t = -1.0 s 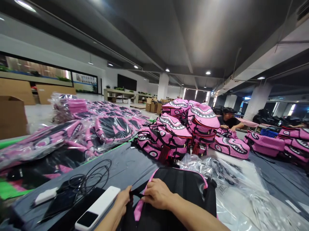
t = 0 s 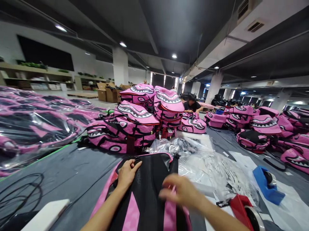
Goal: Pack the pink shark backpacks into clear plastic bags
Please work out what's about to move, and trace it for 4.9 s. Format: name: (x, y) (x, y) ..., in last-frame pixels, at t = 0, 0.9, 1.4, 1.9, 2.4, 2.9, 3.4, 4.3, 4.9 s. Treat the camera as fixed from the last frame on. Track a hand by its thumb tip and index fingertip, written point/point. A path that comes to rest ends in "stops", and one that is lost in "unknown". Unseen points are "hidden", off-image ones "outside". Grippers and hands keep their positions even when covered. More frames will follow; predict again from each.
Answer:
pink shark backpack: (145, 196) (142, 192) (140, 207) (142, 198) (140, 206) (137, 229) (137, 215) (134, 212) (130, 212)
left hand: (140, 160)/(135, 163) (170, 163)/(171, 156) (169, 181)/(168, 189) unknown

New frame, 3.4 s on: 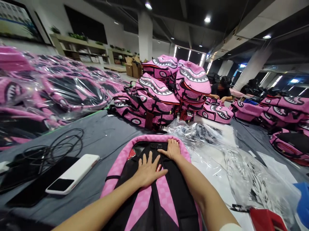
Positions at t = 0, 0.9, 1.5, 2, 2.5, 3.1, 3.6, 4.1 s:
pink shark backpack: (151, 189) (147, 188) (145, 187) (146, 185) (143, 190) (147, 184) (147, 171) (147, 179)
left hand: (163, 167)/(157, 154) (158, 154)/(157, 147) outside (155, 185)/(161, 173) (147, 203)/(149, 184) (161, 175)/(158, 158) (159, 176)/(158, 160) (160, 173)/(159, 159)
right hand: (159, 151)/(167, 144) (152, 174)/(149, 162) (148, 186)/(145, 179) outside (139, 216)/(138, 207) (168, 148)/(166, 146) (172, 138)/(174, 140) (188, 132)/(189, 134)

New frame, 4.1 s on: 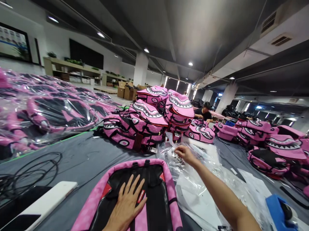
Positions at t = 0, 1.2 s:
pink shark backpack: (130, 205) outside
clear plastic bag: (191, 170) (153, 192)
left hand: (145, 196)/(146, 180) (147, 205)/(152, 203)
right hand: (174, 150)/(175, 152) (159, 224)/(154, 221)

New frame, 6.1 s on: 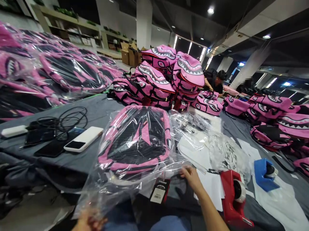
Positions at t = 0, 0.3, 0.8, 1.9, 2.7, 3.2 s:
black and red hang tags: (159, 192) (160, 197) (163, 199) (170, 201) (173, 202) (177, 200)
left hand: (95, 199)/(98, 213) (155, 197)/(153, 185) (163, 194)/(163, 190) (168, 209)/(167, 210) (167, 204)/(165, 201) (172, 229)/outside
right hand: (182, 167)/(181, 171) (165, 177)/(167, 176) (171, 181)/(172, 173) (169, 199)/(175, 199) (174, 197)/(169, 198) (177, 194)/(181, 195)

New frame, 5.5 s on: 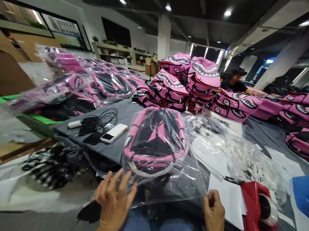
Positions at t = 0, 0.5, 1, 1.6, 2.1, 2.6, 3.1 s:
clear plastic bag: (158, 154) (145, 159) (152, 165) (153, 159) (151, 152) stops
right hand: (206, 193)/(208, 202) (210, 195)/(213, 205) (213, 207)/(214, 205) (201, 177)/(204, 176) (204, 177)/(208, 180) (202, 164)/(202, 168) (204, 163)/(203, 166)

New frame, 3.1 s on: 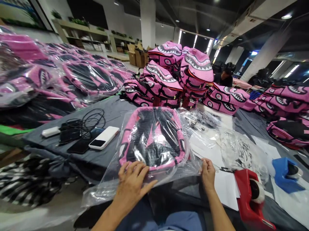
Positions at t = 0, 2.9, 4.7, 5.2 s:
right hand: (203, 159)/(202, 161) (215, 195)/(214, 203) unknown

